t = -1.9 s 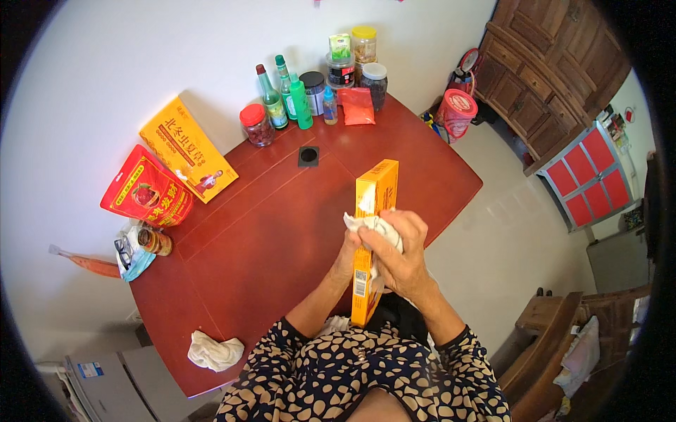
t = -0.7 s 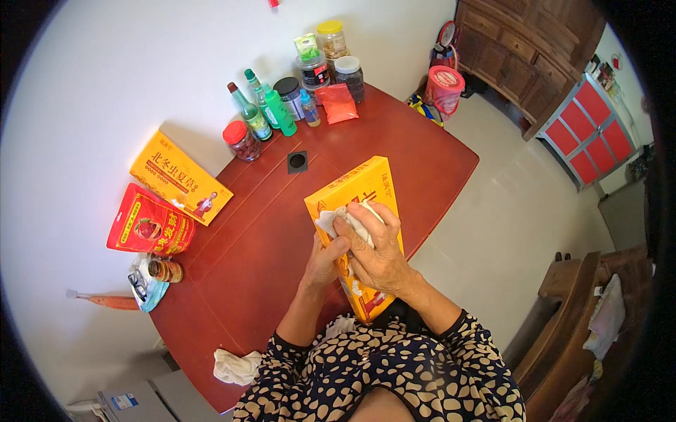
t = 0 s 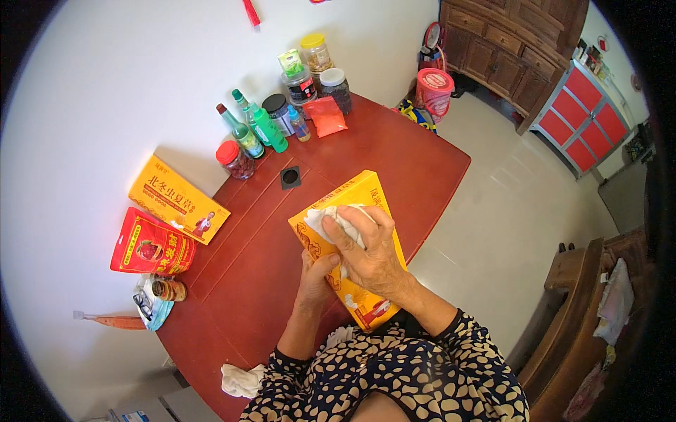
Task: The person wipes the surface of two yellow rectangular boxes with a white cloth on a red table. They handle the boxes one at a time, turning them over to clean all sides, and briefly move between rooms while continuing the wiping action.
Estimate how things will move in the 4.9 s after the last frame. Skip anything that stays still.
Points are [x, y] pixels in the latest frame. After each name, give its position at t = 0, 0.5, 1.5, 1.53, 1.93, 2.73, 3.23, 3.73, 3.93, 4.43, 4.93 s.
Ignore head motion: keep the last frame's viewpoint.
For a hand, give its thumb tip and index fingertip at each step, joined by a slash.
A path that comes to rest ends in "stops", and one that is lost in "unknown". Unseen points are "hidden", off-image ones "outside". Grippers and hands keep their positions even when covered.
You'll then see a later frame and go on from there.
yellow rectangular box: [353, 247] [356, 252] [364, 255] [366, 255] [369, 254] [377, 256] [368, 253] stops
white wiping cloth: [336, 224] [383, 207] [396, 223] [397, 217] [388, 217] [378, 199] [379, 267] [373, 221] [369, 228] [384, 211] [362, 226]
left hand: [336, 255]/[332, 220] [320, 238]/[328, 220] [324, 226]/[335, 217] [327, 226]/[337, 217] [334, 224]/[340, 217] [343, 221]/[348, 216] [332, 223]/[344, 218] [350, 226]/[344, 220] [352, 226]/[345, 220] [337, 222]/[342, 222] [331, 225]/[341, 225]
right hand: [345, 243]/[329, 220] [387, 215]/[376, 190] [401, 236]/[388, 215] [403, 232]/[391, 211] [398, 240]/[386, 217] [381, 211]/[381, 193] [384, 250]/[374, 232] [373, 232]/[392, 204] [360, 245]/[380, 218] [394, 220]/[392, 202] [349, 239]/[365, 216]

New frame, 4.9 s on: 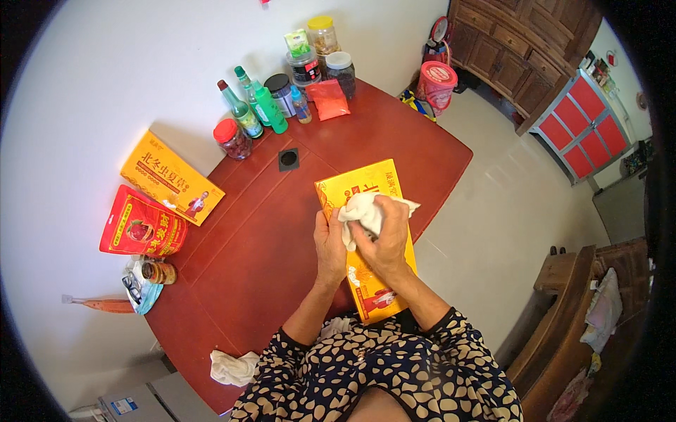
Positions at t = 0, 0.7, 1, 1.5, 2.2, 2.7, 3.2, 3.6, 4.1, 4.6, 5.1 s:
yellow rectangular box: [370, 239] [374, 240] [377, 241] [373, 241] [366, 247] [367, 253] [356, 230] stops
white wiping cloth: [365, 212] [367, 193] [380, 179] [346, 222] [365, 232] [394, 251] [368, 223] [347, 238] [344, 229] [378, 275] [379, 225]
left hand: [333, 209]/[342, 210] [331, 211]/[347, 213] [336, 209]/[353, 210] [312, 215]/[345, 210] [326, 206]/[338, 211] [328, 211]/[339, 216] [322, 215]/[341, 208] [325, 216]/[346, 209] [319, 212]/[343, 207] [325, 209]/[336, 209] [327, 211]/[336, 211]
right hand: [351, 225]/[370, 203] [372, 205]/[375, 180] [378, 196]/[381, 168] [353, 232]/[339, 213] [371, 240]/[360, 226] [395, 263]/[386, 248] [374, 236]/[363, 221] [357, 246]/[339, 234] [351, 239]/[335, 227] [383, 282]/[370, 276] [384, 236]/[373, 221]

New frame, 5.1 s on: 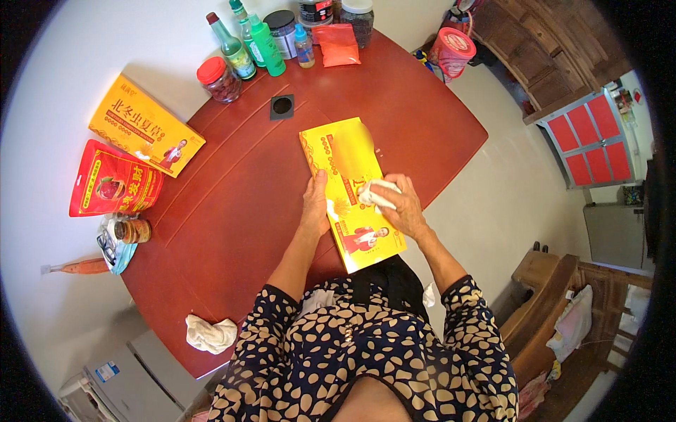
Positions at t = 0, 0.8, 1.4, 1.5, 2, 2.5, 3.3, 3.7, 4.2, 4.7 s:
yellow rectangular box: [352, 194] [351, 192] [350, 198] [353, 200] [357, 207] [345, 190] [349, 199] [365, 203] stops
white wiping cloth: [377, 193] [361, 235] [360, 236] [366, 199] [370, 127] [367, 209] [366, 188] [347, 196] [396, 146] [350, 138]
left hand: [320, 170]/[329, 170] [316, 171]/[328, 170] [312, 173]/[348, 171] [319, 173]/[352, 172] [325, 172]/[353, 175] [312, 170]/[343, 170] [328, 178]/[347, 173] [323, 180]/[351, 180] [355, 213]/[356, 185] [350, 211]/[348, 180]
right hand: [380, 206]/[370, 188] [368, 241]/[352, 231] [366, 242]/[354, 226] [372, 208]/[362, 189] [374, 136]/[371, 115] [368, 221]/[363, 201] [359, 201]/[358, 179] [349, 207]/[346, 187] [390, 157]/[399, 142] [349, 151]/[348, 132]

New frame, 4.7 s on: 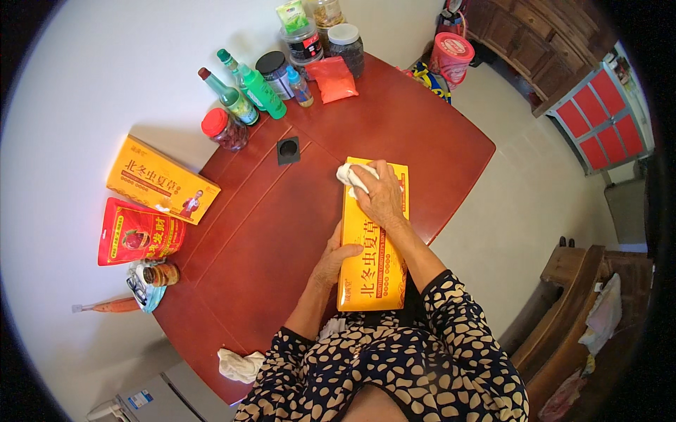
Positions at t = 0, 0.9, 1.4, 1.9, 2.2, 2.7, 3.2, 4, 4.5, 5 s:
white wiping cloth: [355, 175] [366, 232] [353, 192] [353, 231] [358, 279] [397, 224] [399, 217] [366, 281] [349, 221] [365, 156]
left hand: [361, 247]/[359, 215] [344, 222]/[362, 218] [342, 218]/[364, 219] [322, 218]/[361, 211] [361, 228]/[360, 209] [355, 226]/[357, 209] [354, 226]/[355, 209] [350, 219]/[358, 207] [331, 214]/[356, 211] [345, 225]/[347, 215]
right hand: [356, 187]/[352, 170] [372, 246]/[362, 225] [361, 203]/[351, 184] [362, 241]/[346, 225] [366, 283]/[350, 278] [400, 235]/[393, 219] [403, 228]/[395, 211] [373, 286]/[359, 278] [357, 231]/[342, 213] [371, 168]/[362, 148]

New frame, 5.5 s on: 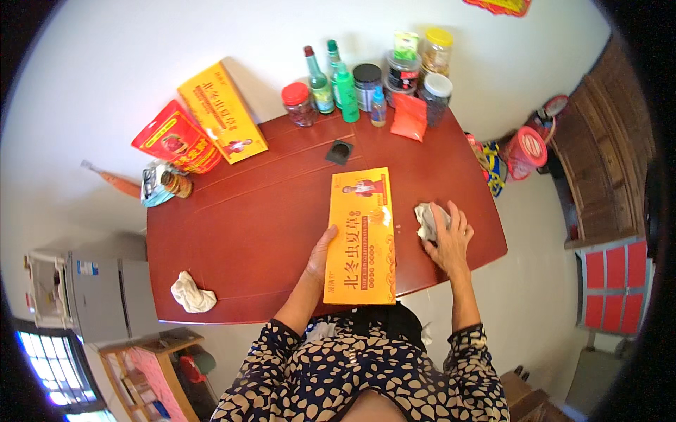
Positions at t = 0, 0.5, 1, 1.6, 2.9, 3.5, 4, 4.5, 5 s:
yellow rectangular box: [360, 236] [350, 226] [356, 162] [307, 115] [280, 89] stops
yellow rectangular box: [223, 113] [223, 113] [223, 113] [225, 115] [216, 138] [221, 150] [256, 165] [338, 223] [355, 246]
white wiping cloth: [430, 220] [445, 222] [445, 222] [445, 222] [445, 222] [445, 222] [445, 222] [457, 248] [354, 266]
left hand: [335, 227]/[354, 227] [319, 205]/[346, 203] [275, 198]/[287, 198] [239, 154]/[229, 149] [238, 176]/[230, 169] [244, 191]/[238, 184] [272, 210]/[272, 203] [328, 247]/[329, 242] [343, 254]/[340, 233]
right hand: [426, 241]/[433, 207] [384, 221]/[383, 200] [377, 180]/[376, 167] [338, 134]/[339, 129] [308, 97]/[312, 85] [314, 109]/[321, 88] [397, 181]/[402, 164] [453, 245]/[468, 226] [344, 274]/[345, 258]

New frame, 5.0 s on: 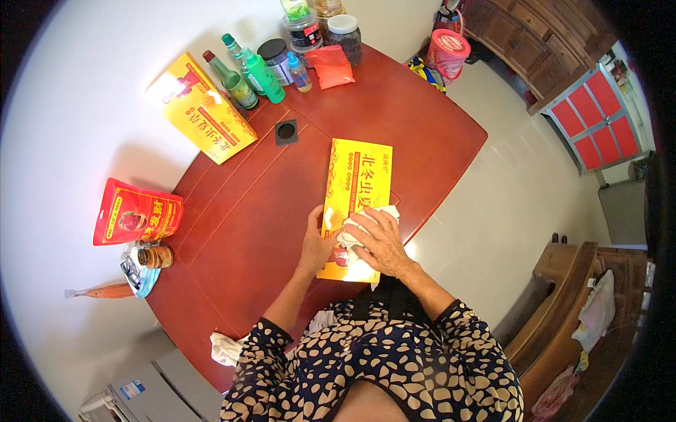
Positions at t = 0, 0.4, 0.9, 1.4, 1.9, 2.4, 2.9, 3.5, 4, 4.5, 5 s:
white wiping cloth: [364, 230] [371, 162] [367, 184] [362, 154] [337, 215] [343, 151] [348, 204] [351, 214] [338, 177] [335, 245] [364, 238]
left hand: [345, 226]/[331, 209] [347, 232]/[331, 204] [349, 232]/[332, 203] [349, 235]/[333, 205] [350, 238]/[335, 206] [351, 235]/[334, 202] [352, 238]/[334, 207] [315, 219]/[332, 210] [315, 221]/[333, 213] [312, 213]/[335, 211] [335, 217]/[337, 209]
right hand: [358, 245]/[351, 228] [371, 171]/[369, 155] [367, 196]/[370, 173] [364, 165]/[364, 147] [345, 218]/[334, 202] [348, 162]/[345, 144] [355, 213]/[348, 193] [359, 223]/[352, 204] [345, 190]/[337, 171] [343, 252]/[331, 234] [367, 247]/[359, 228]

